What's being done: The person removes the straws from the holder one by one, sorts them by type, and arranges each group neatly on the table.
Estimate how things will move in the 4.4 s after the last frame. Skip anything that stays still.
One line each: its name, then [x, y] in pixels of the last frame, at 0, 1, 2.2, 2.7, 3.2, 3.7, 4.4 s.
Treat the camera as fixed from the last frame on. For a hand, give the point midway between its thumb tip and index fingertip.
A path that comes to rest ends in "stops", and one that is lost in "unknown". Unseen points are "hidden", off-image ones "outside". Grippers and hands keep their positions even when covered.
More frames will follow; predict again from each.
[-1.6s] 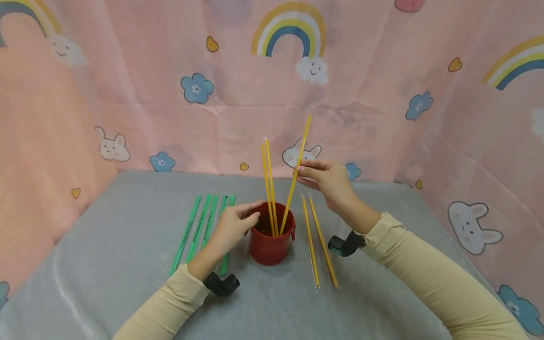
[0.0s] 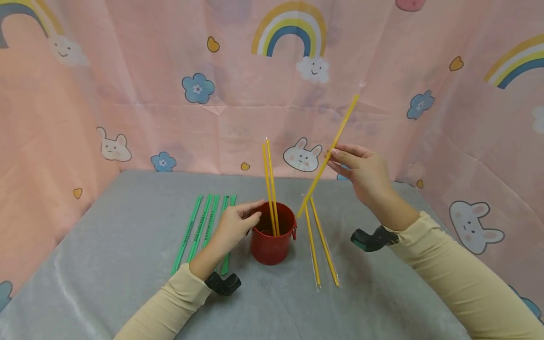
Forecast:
yellow wrapped straw: [328, 156] [345, 172] [345, 208] [342, 221] [337, 230] [335, 235] [334, 238]
right hand: [337, 149] [354, 161] [349, 190] [345, 203] [340, 213] [338, 217] [336, 222]

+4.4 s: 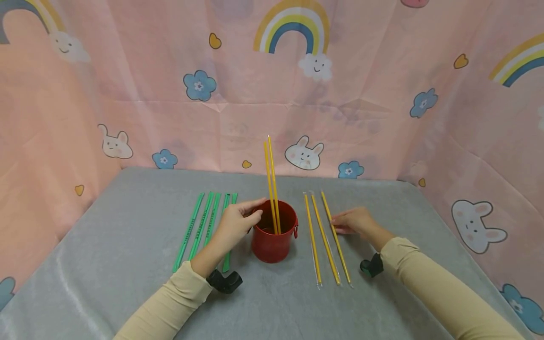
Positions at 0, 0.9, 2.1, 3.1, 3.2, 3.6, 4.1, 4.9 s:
right hand: [338, 220] [337, 220] [325, 193] [304, 184] [302, 183] [293, 182] [285, 184] [281, 185]

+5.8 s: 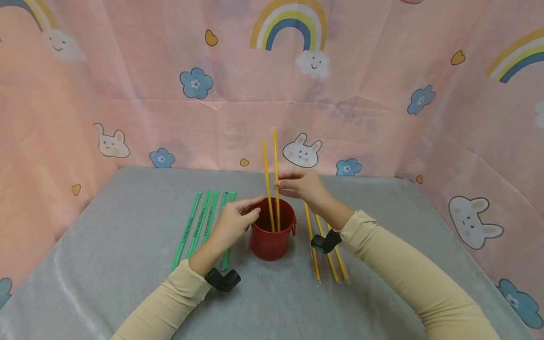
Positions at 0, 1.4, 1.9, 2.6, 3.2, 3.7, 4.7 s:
yellow wrapped straw: [277, 181] [299, 157] [321, 136] [341, 162] [345, 187] [347, 196] [344, 213]
right hand: [283, 180] [305, 152] [326, 135] [346, 156] [350, 175] [348, 182] [347, 198]

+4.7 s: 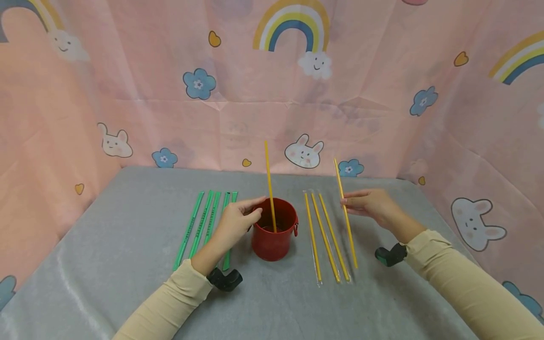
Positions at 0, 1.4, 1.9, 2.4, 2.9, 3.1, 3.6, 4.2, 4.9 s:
yellow wrapped straw: [346, 213] [346, 226] [346, 231] [345, 233] stops
right hand: [349, 198] [347, 211] [346, 215] [345, 219] [345, 220] [344, 221] [345, 221] [347, 211] [325, 195]

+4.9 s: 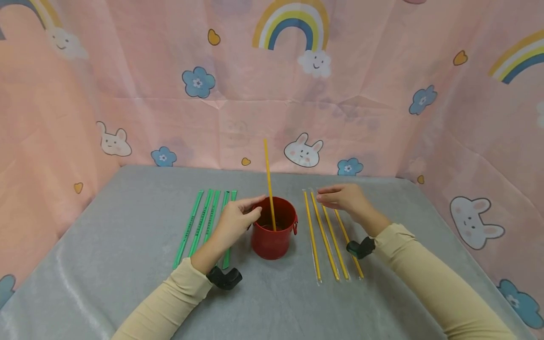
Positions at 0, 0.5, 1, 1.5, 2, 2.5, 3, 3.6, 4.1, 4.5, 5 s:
yellow wrapped straw: [269, 185] [269, 185] [269, 185] [270, 186] [270, 186] [277, 181] [288, 171] [298, 161] [304, 155] [319, 151] [331, 161]
right hand: [325, 194] [307, 188] [288, 183] [279, 184] [277, 183] [284, 175] [295, 163] [306, 153] [315, 146] [328, 141] [340, 149]

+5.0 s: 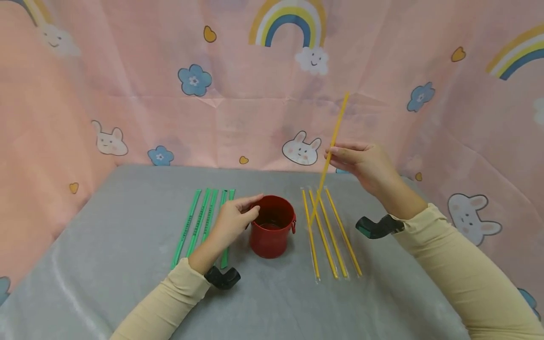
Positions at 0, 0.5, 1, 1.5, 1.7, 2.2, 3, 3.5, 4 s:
yellow wrapped straw: [329, 159] [340, 171] [348, 183] [353, 191] [354, 194] [359, 201] [360, 215] [360, 221] [358, 222]
right hand: [338, 147] [348, 159] [353, 170] [357, 175] [358, 177] [359, 182] [361, 196] [360, 200] [357, 204]

